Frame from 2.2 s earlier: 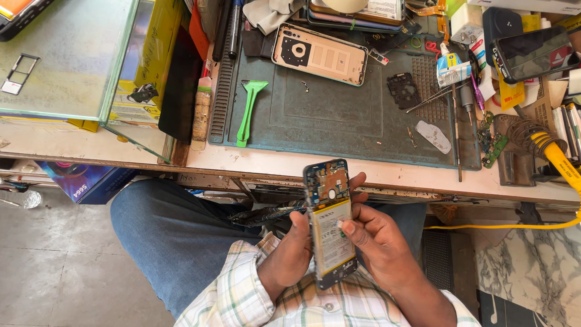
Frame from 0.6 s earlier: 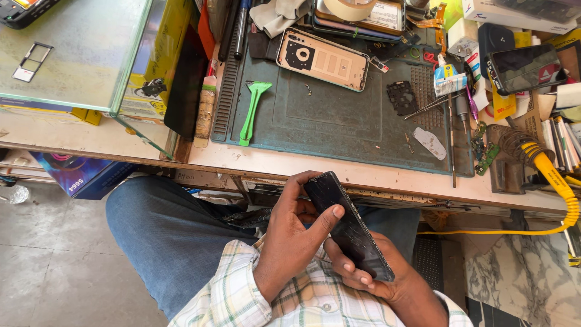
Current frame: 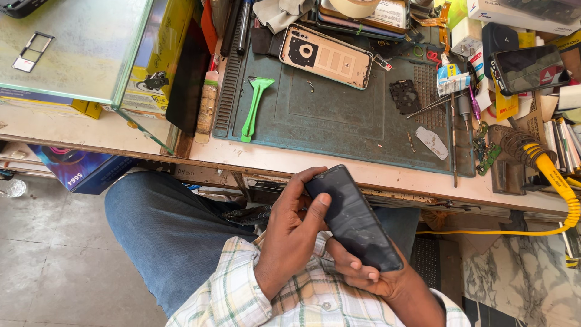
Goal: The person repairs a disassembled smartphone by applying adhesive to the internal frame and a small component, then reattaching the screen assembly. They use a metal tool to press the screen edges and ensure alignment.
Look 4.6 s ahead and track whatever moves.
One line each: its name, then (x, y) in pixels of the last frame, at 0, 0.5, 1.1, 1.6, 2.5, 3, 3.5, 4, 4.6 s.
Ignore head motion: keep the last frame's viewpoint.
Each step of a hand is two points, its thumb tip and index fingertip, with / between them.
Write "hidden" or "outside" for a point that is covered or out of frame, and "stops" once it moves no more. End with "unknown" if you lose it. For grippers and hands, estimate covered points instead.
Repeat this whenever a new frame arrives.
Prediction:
opened black smartphone with exposed battery: (354, 219) (350, 225) (339, 211) (342, 209) (339, 209) (337, 209) (334, 211) (332, 212) (339, 221)
left hand: (327, 195)/(326, 173) (316, 191)/(330, 173) (307, 184)/(318, 165) (307, 186)/(322, 171) (302, 185)/(320, 172) (302, 185)/(320, 173) (296, 182)/(313, 169) (294, 181)/(312, 170) (308, 188)/(325, 179)
right hand: (355, 223)/(324, 224) (354, 221)/(314, 229) (349, 229)/(346, 204) (351, 216)/(347, 205) (340, 229)/(344, 203) (356, 217)/(345, 205) (362, 225)/(347, 201) (362, 241)/(351, 204) (359, 218)/(348, 227)

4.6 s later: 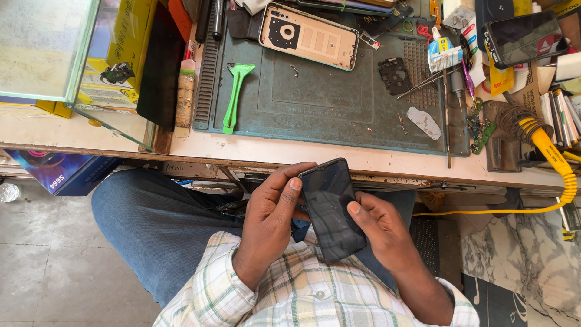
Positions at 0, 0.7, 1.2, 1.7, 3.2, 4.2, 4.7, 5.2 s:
left hand: (296, 178)/(315, 168) (296, 181)/(314, 170) (282, 171)/(300, 160) (281, 172)/(299, 159) (299, 180)/(313, 166) (297, 178)/(311, 167) (292, 177)/(306, 166) (286, 175)/(301, 163)
right hand: (354, 206)/(343, 216) (352, 207)/(341, 221) (360, 232)/(340, 197) (356, 234)/(343, 196) (352, 202)/(335, 194) (351, 207)/(334, 197) (367, 213)/(344, 200) (364, 220)/(344, 198)

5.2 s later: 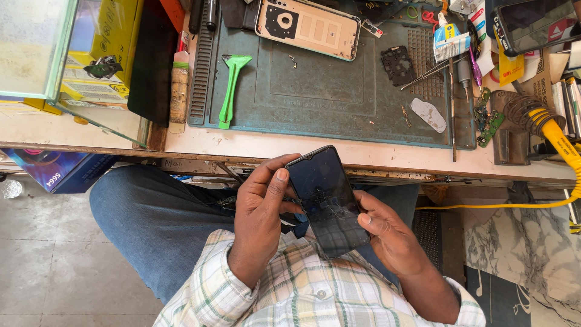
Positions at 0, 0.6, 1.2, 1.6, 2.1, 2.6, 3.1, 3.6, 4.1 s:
opened black smartphone with exposed battery: (328, 201) (325, 200) (329, 207) (335, 194) (349, 161) (342, 99) (339, 101) (344, 105) (344, 105)
small black plastic motherboard cover: (398, 65) (398, 65) (398, 65) (398, 65) (398, 65) (398, 65) (398, 65) (407, 66) (410, 58)
left hand: (283, 170)/(299, 157) (278, 168)/(294, 155) (281, 173)/(301, 156) (331, 219)/(290, 131) (305, 194)/(275, 129) (290, 193)/(287, 158) (303, 197)/(306, 170) (299, 195)/(298, 198) (296, 195)/(294, 209)
right hand: (364, 215)/(343, 193) (370, 222)/(338, 197) (364, 222)/(320, 214) (346, 228)/(341, 174) (359, 195)/(369, 130) (353, 129)/(354, 67) (357, 127)/(362, 68) (401, 72)/(425, 41) (424, 56)/(429, 38)

